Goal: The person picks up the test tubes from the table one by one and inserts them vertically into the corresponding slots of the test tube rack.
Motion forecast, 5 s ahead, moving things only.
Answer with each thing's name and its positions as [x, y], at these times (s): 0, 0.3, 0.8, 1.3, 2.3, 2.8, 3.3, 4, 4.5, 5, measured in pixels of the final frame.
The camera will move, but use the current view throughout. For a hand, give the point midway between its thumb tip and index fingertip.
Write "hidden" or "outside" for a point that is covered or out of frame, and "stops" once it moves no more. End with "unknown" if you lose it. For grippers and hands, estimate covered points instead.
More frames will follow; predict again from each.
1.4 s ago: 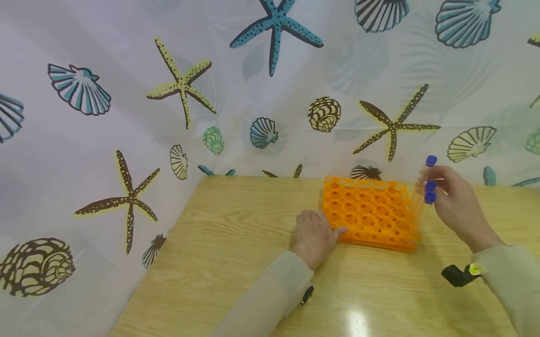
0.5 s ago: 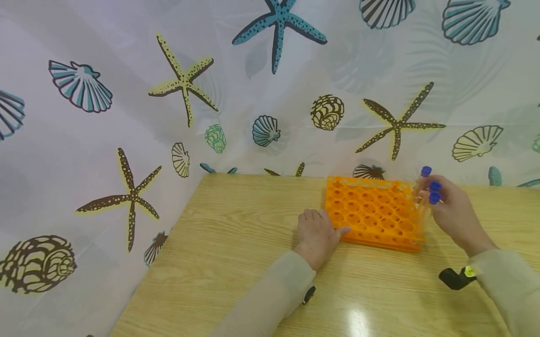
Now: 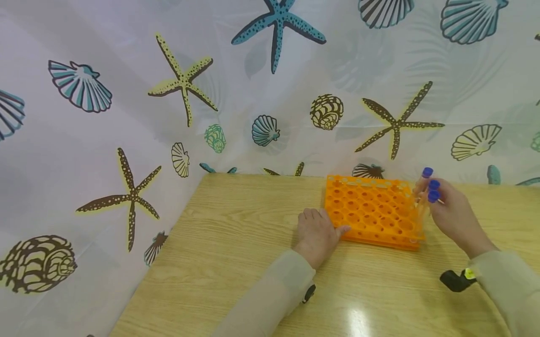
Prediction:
clear test tube with blue cap: hidden hidden hidden hidden hidden hidden [279, 274] [281, 271] [278, 268] [279, 250]
left hand: [332, 227] [332, 227] [332, 227] [332, 227] [332, 227] [327, 218] [298, 235] [289, 255] [286, 252] [287, 231]
right hand: [414, 189] [422, 190] [426, 211] [414, 239] [409, 237] stops

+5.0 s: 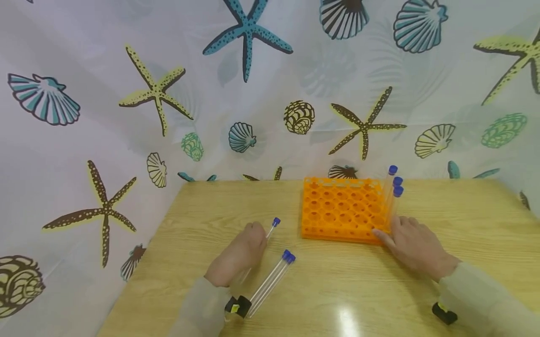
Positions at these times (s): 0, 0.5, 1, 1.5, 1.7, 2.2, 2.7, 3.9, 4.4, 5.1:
clear test tube with blue cap: [258, 253] [281, 227] [308, 209] [344, 209] [351, 207] [359, 204] [368, 206] [374, 213] stops
left hand: [266, 234] [288, 212] [313, 198] [343, 198] [351, 196] [360, 194] [369, 196] [372, 205] [356, 205] [322, 213]

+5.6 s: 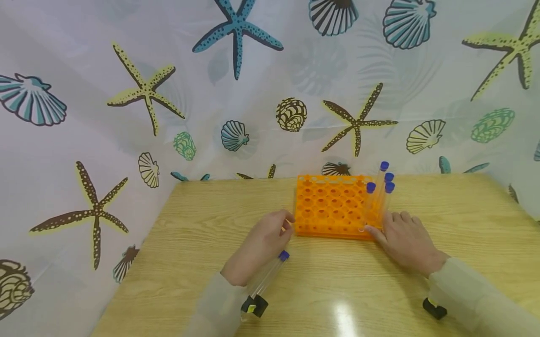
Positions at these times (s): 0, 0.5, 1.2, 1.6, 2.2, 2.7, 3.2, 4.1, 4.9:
clear test tube with blue cap: [262, 279] [262, 279] [261, 280] [262, 279] [261, 279] [259, 277] [260, 263] [292, 238] [327, 207]
left hand: [294, 223] [276, 244] [271, 259] [271, 259] [272, 259] [272, 256] [275, 242] [307, 218] [331, 189]

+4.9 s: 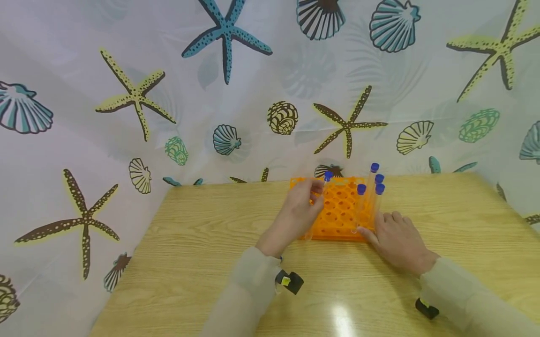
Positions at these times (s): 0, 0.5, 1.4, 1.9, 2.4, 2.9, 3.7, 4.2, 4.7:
clear test tube with blue cap: [318, 209] [336, 194] [353, 194] [351, 199] [352, 200] [360, 192] [356, 182] stops
left hand: [322, 191] [337, 180] [351, 182] [348, 194] [356, 203] [357, 199] [345, 192] [364, 187] [366, 190]

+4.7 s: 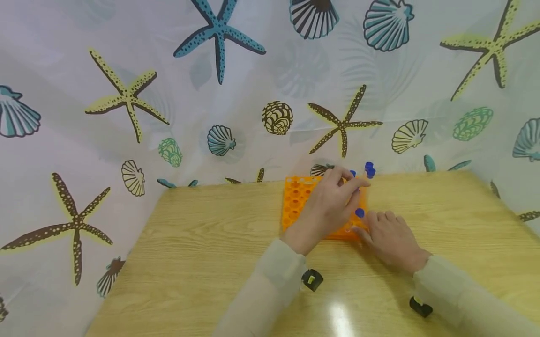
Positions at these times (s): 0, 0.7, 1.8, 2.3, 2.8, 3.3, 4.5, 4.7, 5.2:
clear test tube with blue cap: [354, 223] hidden [351, 210] stops
clear test tube with blue cap: [253, 290] [253, 290] [253, 290] [253, 290] [253, 290] [251, 294] [267, 277] [275, 263] [295, 224]
left hand: [362, 190] [373, 198] [354, 186] [304, 209] [274, 246] [261, 277] [273, 263] [282, 250] [303, 208]

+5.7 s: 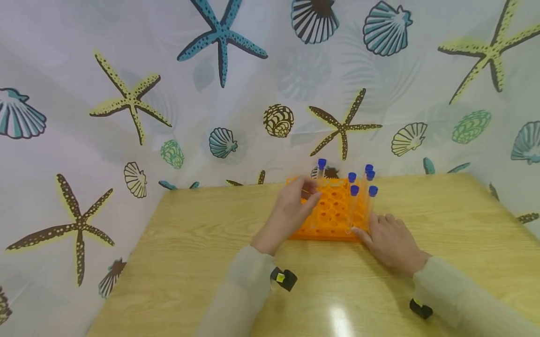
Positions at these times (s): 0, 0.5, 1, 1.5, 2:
clear test tube with blue cap: [316, 197] [331, 185] [339, 180] [342, 186] hidden
left hand: [319, 189] [334, 177] [340, 173] [343, 181] unknown

